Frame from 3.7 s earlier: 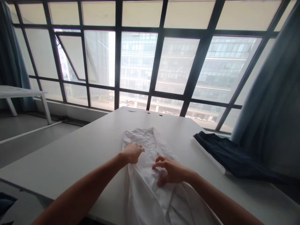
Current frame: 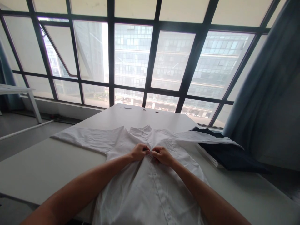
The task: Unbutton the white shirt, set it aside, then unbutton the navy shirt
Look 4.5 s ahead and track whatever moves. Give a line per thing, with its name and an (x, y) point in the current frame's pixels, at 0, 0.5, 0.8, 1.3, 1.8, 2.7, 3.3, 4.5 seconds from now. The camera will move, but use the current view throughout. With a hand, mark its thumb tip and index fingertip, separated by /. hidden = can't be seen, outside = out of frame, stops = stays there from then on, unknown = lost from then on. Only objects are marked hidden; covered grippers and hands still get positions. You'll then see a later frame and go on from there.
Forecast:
white long-sleeved shirt: (152, 175) (153, 177) (154, 178) (151, 178) (151, 184) (151, 182) (146, 182) (146, 196)
left hand: (149, 152)/(150, 153) (150, 153)/(151, 154) (144, 143)/(145, 144) (148, 150)/(145, 152) (155, 156)/(154, 159) (152, 157)/(154, 160) (143, 165)/(139, 165) (133, 144)/(127, 145)
right hand: (152, 153)/(153, 156) (152, 153)/(155, 158) (161, 145)/(162, 150) (150, 158)/(151, 161) (154, 156)/(156, 159) (156, 157)/(156, 160) (152, 160)/(150, 152) (154, 156)/(164, 165)

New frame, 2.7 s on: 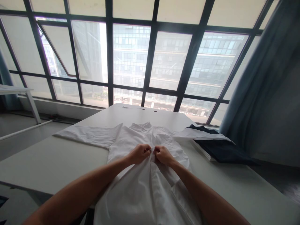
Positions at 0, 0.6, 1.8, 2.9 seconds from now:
white long-sleeved shirt: (149, 174) (144, 173) (144, 186) (153, 183)
left hand: (150, 151)/(152, 154) (142, 159)/(138, 159) (133, 140)/(127, 141) (141, 143)/(137, 146)
right hand: (154, 152)/(154, 154) (150, 154)/(148, 148) (152, 150)/(161, 158) (161, 146)/(158, 142)

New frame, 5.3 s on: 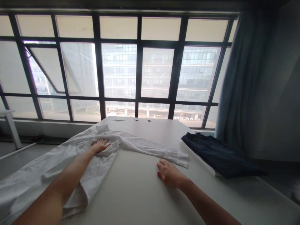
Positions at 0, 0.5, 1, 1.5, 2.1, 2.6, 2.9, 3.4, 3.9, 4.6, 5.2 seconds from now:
white long-sleeved shirt: (75, 164) (76, 162) (50, 181) stops
navy shirt: (218, 154) (218, 154) (218, 154) (210, 148) (152, 186) (143, 193) (145, 217) (146, 215) (147, 207) outside (147, 224)
left hand: (112, 145)/(108, 141) (115, 147)/(114, 144) (118, 170)/(118, 160) (121, 165)/(118, 160) (135, 174)/(136, 170) (99, 203)/(119, 192) (135, 190)/(140, 176) (131, 182)/(124, 184) (87, 147)/(84, 150) (132, 169)/(129, 177) (133, 166)/(134, 161)
right hand: (158, 173)/(156, 164) (158, 173)/(156, 166) (189, 155)/(192, 150) (212, 142)/(211, 138) (171, 172)/(172, 167) (159, 171)/(160, 157) (159, 169)/(159, 161) (166, 191)/(161, 183) (207, 162)/(203, 160) (153, 173)/(162, 182) (156, 169)/(155, 164)

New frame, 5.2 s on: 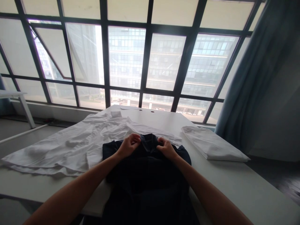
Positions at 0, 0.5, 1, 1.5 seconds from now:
left hand: (139, 143)/(140, 139) (141, 146)/(142, 143) (133, 147)/(137, 142) (135, 149)/(140, 146)
right hand: (158, 147)/(158, 144) (152, 144)/(153, 148) (162, 145)/(162, 143) (163, 151)/(162, 149)

